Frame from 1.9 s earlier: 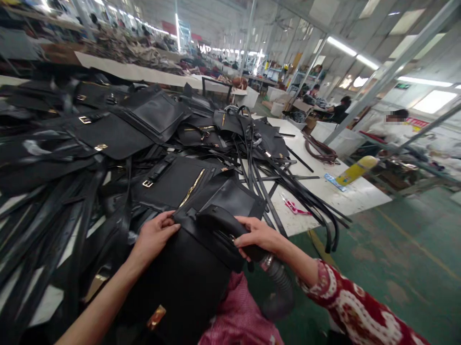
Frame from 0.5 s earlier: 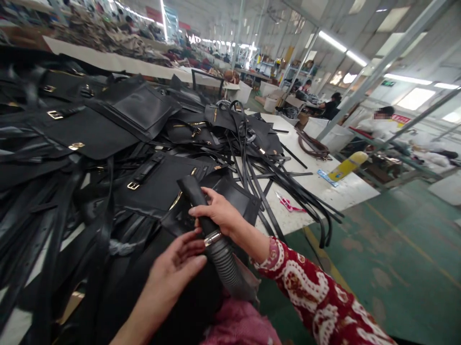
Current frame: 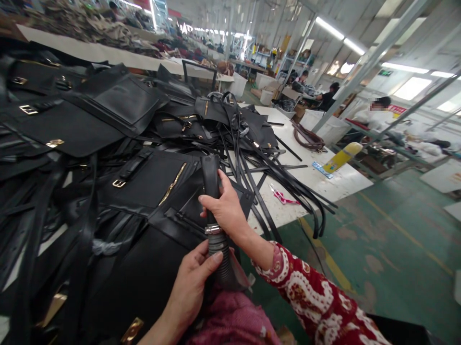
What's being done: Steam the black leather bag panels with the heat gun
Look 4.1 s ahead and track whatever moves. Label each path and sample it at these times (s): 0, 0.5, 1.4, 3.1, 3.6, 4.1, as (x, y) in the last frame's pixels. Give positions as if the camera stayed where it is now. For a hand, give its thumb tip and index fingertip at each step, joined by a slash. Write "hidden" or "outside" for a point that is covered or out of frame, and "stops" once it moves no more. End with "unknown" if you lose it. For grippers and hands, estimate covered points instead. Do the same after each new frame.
black heat gun with grey ribbed hose: (212, 199) (214, 207) (221, 208) (269, 219) (246, 217) (257, 240)
black leather bag panel with straps: (169, 244) (169, 244) (187, 237) hidden (157, 237) outside
left hand: (224, 253)/(228, 240) (234, 260)/(238, 245) (156, 215)/(152, 202) unknown
right hand: (200, 198)/(217, 170) (203, 205)/(215, 180) (212, 217)/(216, 189) (266, 219)/(260, 206) (248, 217)/(245, 202) (253, 254)/(252, 218)

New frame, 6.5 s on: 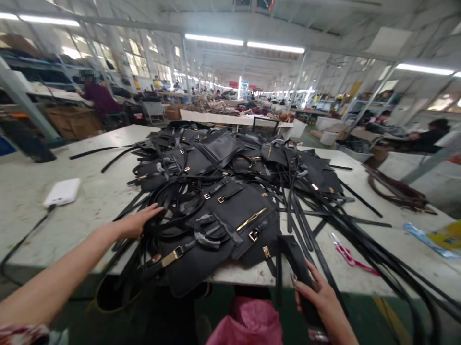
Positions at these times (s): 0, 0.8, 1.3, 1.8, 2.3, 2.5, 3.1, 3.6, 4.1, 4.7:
black heat gun with grey ribbed hose: (300, 273) (299, 260) (238, 234) (252, 223) (243, 221) (275, 230) (280, 215) (278, 214) (276, 210) (326, 264)
black leather bag panel with straps: hidden (217, 229) (216, 237) (215, 236) (214, 236) (214, 240) (218, 234) (218, 231) (215, 226) (215, 228)
right hand: (296, 279)/(303, 260) (292, 261)/(299, 243) (231, 240)/(229, 221) (244, 225)/(246, 207) (234, 225)/(240, 206) (270, 228)/(273, 213) (277, 211)/(275, 209) (278, 208)/(275, 205) (276, 201)/(274, 198) (326, 277)/(314, 256)

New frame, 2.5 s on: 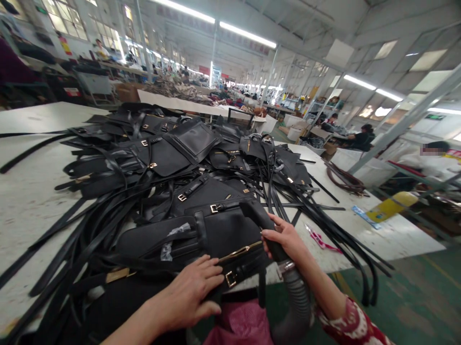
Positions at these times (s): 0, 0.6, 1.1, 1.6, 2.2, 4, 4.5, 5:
black heat gun with grey ribbed hose: (268, 232) (269, 214) (267, 213) (264, 208) (315, 258) hidden (303, 269) (279, 242)
black leather bag panel with straps: (196, 249) (196, 242) (194, 238) (190, 233) (188, 235) (201, 124) (217, 148) (217, 148)
black leather bag panel with straps: (202, 195) (202, 195) (202, 195) (202, 195) (202, 195) (202, 195) (191, 221) (190, 237)
left hand: (217, 309)/(231, 280) (233, 233)/(240, 220) (232, 231)/(241, 219) (232, 230)/(242, 219) (234, 230)/(242, 218) (220, 93)/(211, 75) (206, 245)/(212, 226) (199, 272)/(210, 264)
right hand: (264, 232)/(263, 213) (266, 210)/(263, 208) (267, 207)/(262, 203) (264, 199)/(261, 195) (316, 272)/(303, 252) unknown

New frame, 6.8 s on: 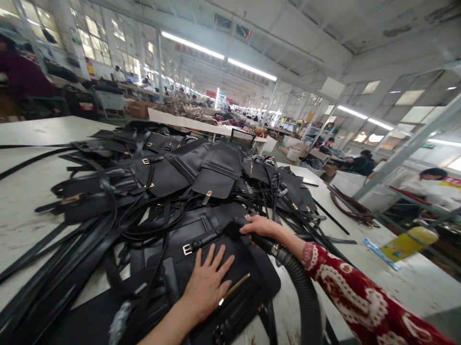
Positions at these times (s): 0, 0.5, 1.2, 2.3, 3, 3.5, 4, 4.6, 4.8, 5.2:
black heat gun with grey ribbed hose: (251, 233) (243, 224) (248, 233) (214, 276) (282, 254) (284, 272) (286, 291) outside outside outside
black leather bag panel with straps: (176, 283) (171, 285) (172, 289) (171, 328) (187, 307) (190, 317) (193, 328) (207, 278) (205, 279) (204, 274)
left hand: (228, 281)/(236, 257) (226, 288)/(237, 263) (225, 296)/(239, 268) outside/(249, 323) (242, 325)/(256, 296) unknown
right hand: (240, 227)/(242, 227) (235, 220)/(239, 221) (239, 234)/(241, 232) (205, 297)/(192, 272) (272, 257)/(263, 236) unknown

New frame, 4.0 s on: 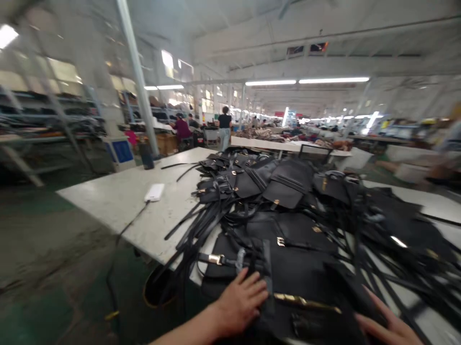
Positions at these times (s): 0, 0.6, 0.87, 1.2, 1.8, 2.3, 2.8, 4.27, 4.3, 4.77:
black heat gun with grey ribbed hose: (357, 299) (331, 331) (292, 305) (292, 300) (335, 320) (317, 329) (309, 285) (312, 298) stops
black leather bag panel with straps: (267, 273) (273, 250) (272, 251) (272, 248) (275, 247) (276, 246) (277, 253) (282, 248) stops
left hand: (256, 312)/(270, 296) (256, 266)/(264, 259) (252, 265)/(264, 260) (244, 269)/(260, 267) (266, 282)/(273, 269) (268, 267)/(275, 269) (277, 289)/(283, 292) (284, 271)/(285, 276) stops
right hand: (356, 307)/(357, 283) outside/(318, 300) (295, 324)/(284, 281) (291, 316)/(278, 292) (332, 337)/(327, 294) outside/(312, 306) (300, 284)/(294, 262) (314, 327)/(310, 279) (313, 325)/(309, 278) (314, 325)/(314, 279)

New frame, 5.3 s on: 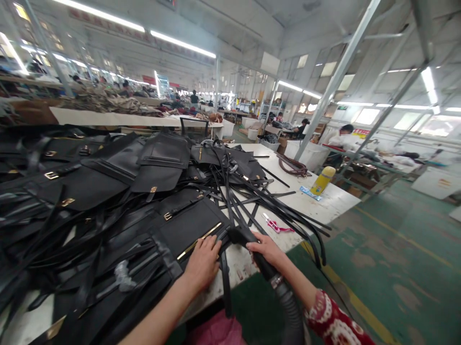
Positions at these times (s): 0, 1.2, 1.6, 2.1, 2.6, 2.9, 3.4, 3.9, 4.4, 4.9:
black heat gun with grey ribbed hose: (256, 249) (277, 241) (278, 257) (271, 266) (283, 260) (270, 263) (250, 273) (254, 251) (244, 279) (246, 293)
black leather bag panel with straps: (158, 254) (152, 226) (148, 245) (142, 244) (153, 233) (182, 262) (186, 262) (185, 261) (184, 266) (183, 270)
left hand: (217, 261)/(223, 244) (155, 238)/(169, 213) (175, 284)/(177, 250) (150, 258)/(162, 248) (116, 233)/(112, 241) (153, 274)/(155, 273) (166, 273)/(165, 267) (162, 272)/(162, 267) (167, 270)/(166, 271) (164, 273)/(166, 273)
right hand: (249, 246)/(244, 235) (271, 241)/(275, 226) (272, 258)/(277, 239) (267, 272)/(273, 249) (281, 268)/(287, 247) (267, 276)/(271, 246) (247, 281)/(241, 257) (247, 250)/(243, 235) (239, 286)/(232, 261) (244, 304)/(240, 275)

